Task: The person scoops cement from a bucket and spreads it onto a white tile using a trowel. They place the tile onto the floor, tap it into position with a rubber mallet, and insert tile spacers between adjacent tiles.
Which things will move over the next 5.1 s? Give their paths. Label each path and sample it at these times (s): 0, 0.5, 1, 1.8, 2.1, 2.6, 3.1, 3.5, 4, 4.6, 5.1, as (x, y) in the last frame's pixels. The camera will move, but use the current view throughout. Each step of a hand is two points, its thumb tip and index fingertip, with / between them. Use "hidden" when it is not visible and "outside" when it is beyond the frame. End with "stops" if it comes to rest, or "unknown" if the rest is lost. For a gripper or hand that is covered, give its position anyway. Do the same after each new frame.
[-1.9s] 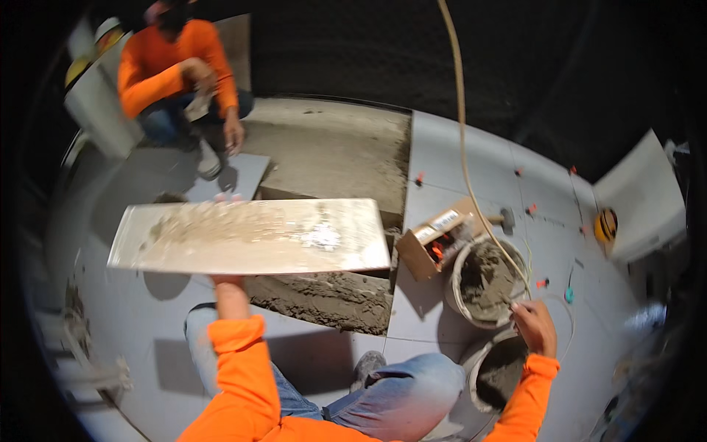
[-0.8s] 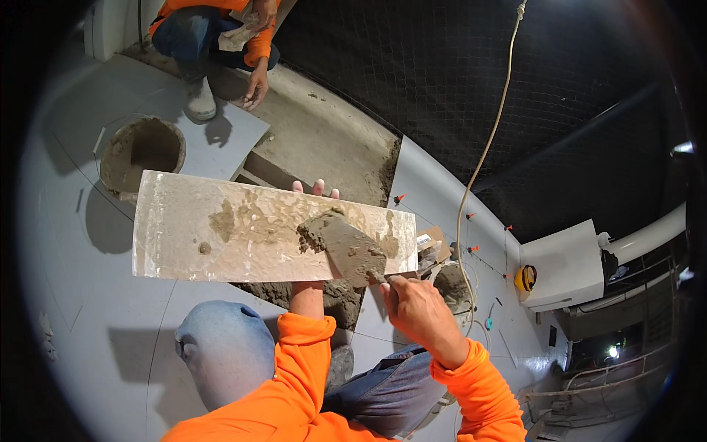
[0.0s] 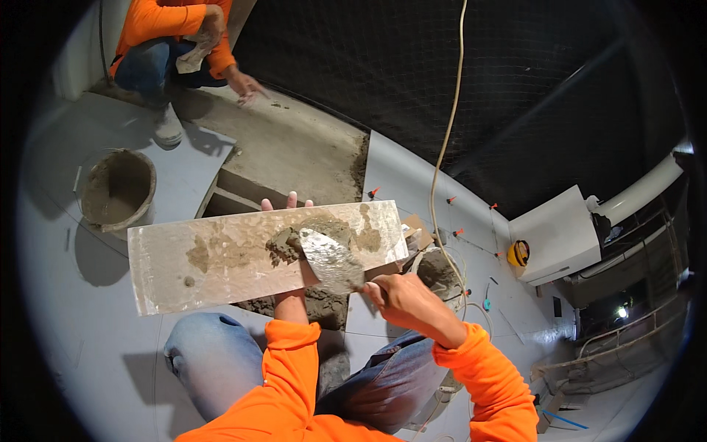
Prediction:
long white tile: (268, 255) (279, 251) (267, 257) (272, 259) (274, 258) (274, 257) (273, 254) (268, 256) (254, 252) (263, 257) (287, 261)
trowel with wooden handle: (345, 273) (374, 270) (351, 273) (382, 263) (379, 272) (368, 263) (388, 268) (398, 279) (431, 289) (417, 291) (442, 290)
left hand: (252, 233)/(267, 199) (251, 234)/(264, 200) (254, 234)/(269, 204) (255, 237)/(269, 208) (251, 235)/(265, 207) (245, 237)/(261, 209) (242, 238)/(259, 209) (239, 240)/(255, 211) (227, 233)/(242, 213) (223, 237)/(244, 217) (241, 236)/(264, 215)
right hand: (368, 290)/(374, 291) (395, 280)/(401, 290) (368, 286)/(363, 309) (394, 278)/(401, 289) (392, 283)/(397, 305) (390, 275)/(391, 297) (395, 284)/(395, 301) (415, 293)/(411, 311) (435, 294)/(435, 296) (427, 298)/(425, 298) (451, 300)/(454, 313)

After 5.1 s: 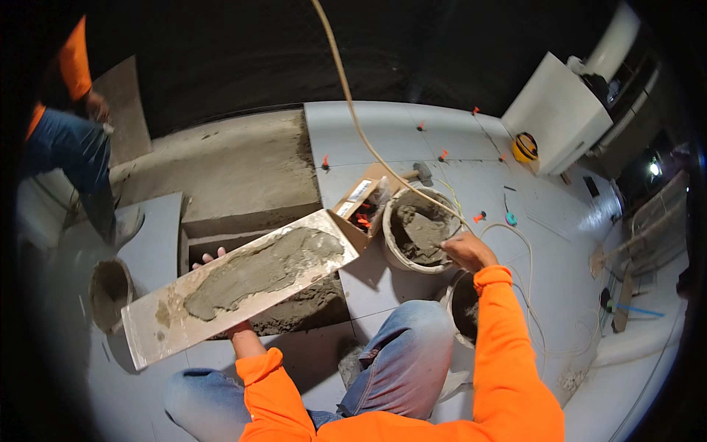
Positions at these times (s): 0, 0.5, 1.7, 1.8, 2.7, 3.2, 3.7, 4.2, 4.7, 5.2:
long white tile: (242, 287) (227, 286) (219, 285) (220, 285) (225, 286) (222, 284) (219, 291) (231, 287) (248, 290) (262, 296)
trowel with wooden handle: (431, 238) (268, 244) (202, 327) (212, 317) (207, 317) (274, 304) (187, 324) (197, 346) (396, 213) (412, 249)
left hand: (194, 286)/(199, 259) (219, 274)/(218, 249) (212, 278)/(219, 245) (214, 277)/(217, 246) (219, 280)/(225, 248) (215, 278)/(216, 247) (209, 286)/(223, 245) (222, 278)/(222, 252) (216, 289)/(217, 269) (209, 294)/(218, 272)
right hand: (446, 245)/(456, 258) (310, 268)/(304, 251) (215, 335)/(239, 349) (226, 329)/(252, 328) (221, 330)/(245, 327) (292, 308)/(311, 328) (194, 331)/(220, 351) (210, 358)/(232, 354) (422, 234)/(430, 239) (419, 236)/(422, 236)

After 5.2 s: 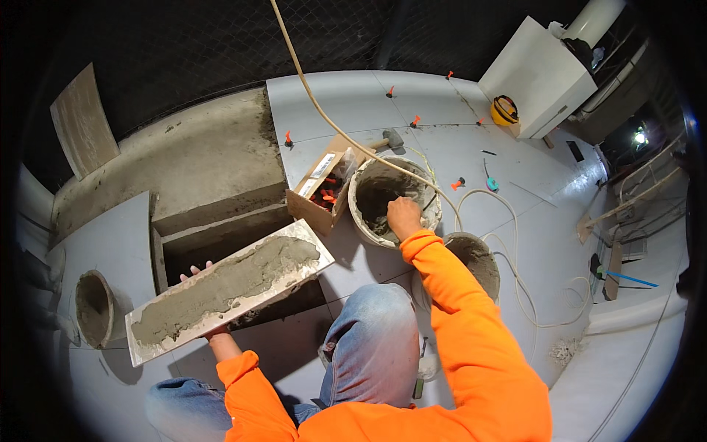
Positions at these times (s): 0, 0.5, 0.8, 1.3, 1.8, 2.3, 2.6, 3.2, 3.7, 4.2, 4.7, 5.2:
long white tile: (231, 292) (236, 290) (234, 287) (214, 289) (195, 289) (202, 286) (200, 286) (195, 296) (197, 297) (194, 297) (196, 302) (198, 302)
trowel with wooden handle: (387, 224) (385, 216) (404, 214) (214, 224) (154, 315) (163, 318) (142, 310) (153, 332) (157, 321) (139, 327) (150, 327) (158, 338)
left hand: (179, 297)/(183, 272) (189, 293)/(195, 267) (191, 290)/(198, 265) (196, 285)/(201, 254) (191, 277)/(191, 252) (191, 284)/(191, 252) (189, 286)/(189, 253) (189, 295)/(184, 262) (187, 298)/(180, 265) (187, 301)/(185, 266) stops
right hand: (394, 210)/(397, 209) (396, 219)/(410, 232) (420, 216)/(427, 230) (256, 261)/(251, 238) (163, 321)/(183, 319) (171, 319)/(194, 313) (153, 309)/(165, 300) (158, 338)/(184, 338) (172, 324)/(184, 316) (141, 329)/(170, 334) (153, 325)/(180, 323) (163, 340)/(189, 330)

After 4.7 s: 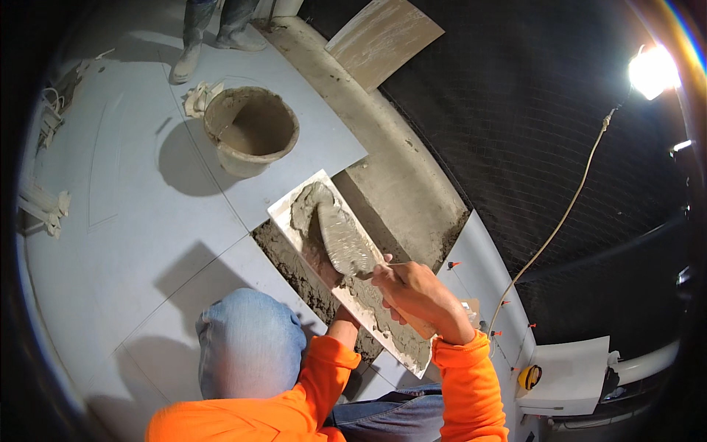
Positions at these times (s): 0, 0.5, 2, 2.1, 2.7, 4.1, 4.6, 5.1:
trowel with wooden handle: (353, 254) (346, 266) (369, 295) (370, 295) (394, 322) (424, 322) (385, 303) (378, 328)
left hand: (342, 259)/(382, 252) (342, 258)/(381, 253) (340, 270)/(372, 254) (342, 273)/(372, 256) (346, 259)/(379, 252) (334, 247)/(369, 237) stops
right hand: (379, 268)/(382, 291) (369, 284)/(378, 301) (394, 312)/(404, 321) (394, 311)/(404, 320) (409, 339)/(418, 347) (423, 338)/(414, 357) (390, 324)/(386, 343) (393, 347)/(385, 369)

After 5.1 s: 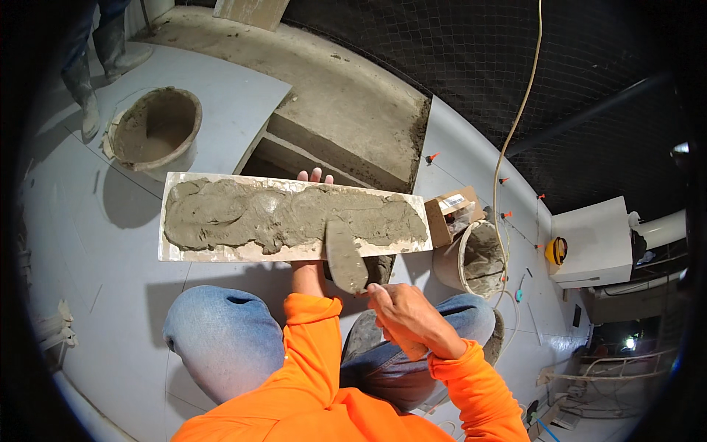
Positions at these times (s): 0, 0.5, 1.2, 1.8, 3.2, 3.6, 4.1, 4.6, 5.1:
long white tile: (295, 219) (295, 223) (311, 221) (296, 223) (326, 222) (315, 223) (319, 222) (321, 220) (311, 223)
trowel with wooden handle: (351, 272) (375, 269) (504, 263) (463, 261) (472, 251) (442, 243) (426, 239) (454, 228) (420, 252)
left hand: (276, 200)/(302, 172) (270, 207)/(294, 180) (294, 201)/(306, 180) (259, 192)/(280, 177) (289, 196)/(329, 172) (282, 199)/(321, 166) (283, 198)/(320, 170) (283, 198)/(316, 169) (275, 203)/(300, 174)
right hand: (375, 290)/(379, 314) (398, 284)/(410, 301) (510, 277)/(515, 285) (466, 268)/(465, 268) (489, 267)/(480, 277) (456, 260)/(461, 267) (443, 259)/(452, 262) (468, 242)/(474, 262) (438, 262)/(436, 283)

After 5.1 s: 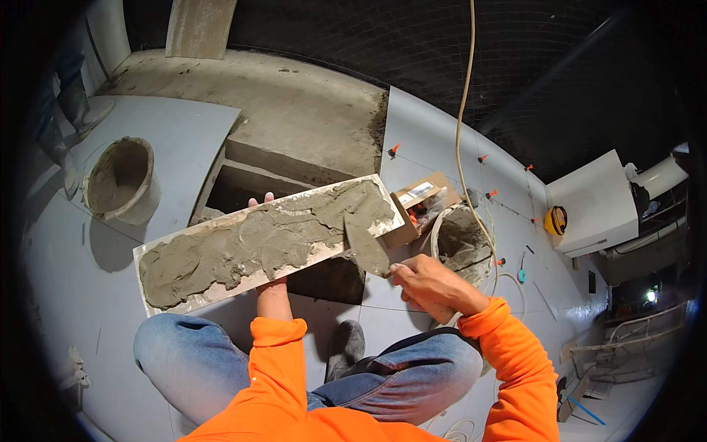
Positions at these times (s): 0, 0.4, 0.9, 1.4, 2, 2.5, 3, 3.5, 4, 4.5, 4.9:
long white tile: (268, 245) (266, 247) (262, 248) (283, 240) (286, 245) (248, 228) (338, 149) (283, 257) (280, 258) (277, 263) (274, 264)
trowel with wooden handle: (376, 257) (375, 258) (482, 258) (461, 270) stops
left hand: (231, 233)/(250, 201) (233, 235)/(250, 206) (231, 244)/(245, 215) (230, 229)/(255, 202) (234, 218)/(274, 194) (113, 209)/(124, 156) (57, 87)/(75, 76) (194, 240)/(191, 236) (195, 238)/(197, 247) (189, 237)/(190, 248) (181, 241)/(186, 248)
right hand: (394, 266)/(399, 287) (396, 268)/(406, 277) (486, 270)/(495, 276) (460, 245)/(460, 239) (438, 250)/(439, 245) (434, 260)/(445, 255) (493, 231)/(492, 232) (398, 273)/(403, 284) (381, 274)/(388, 283) (375, 276)/(383, 284) (372, 274)/(380, 283)

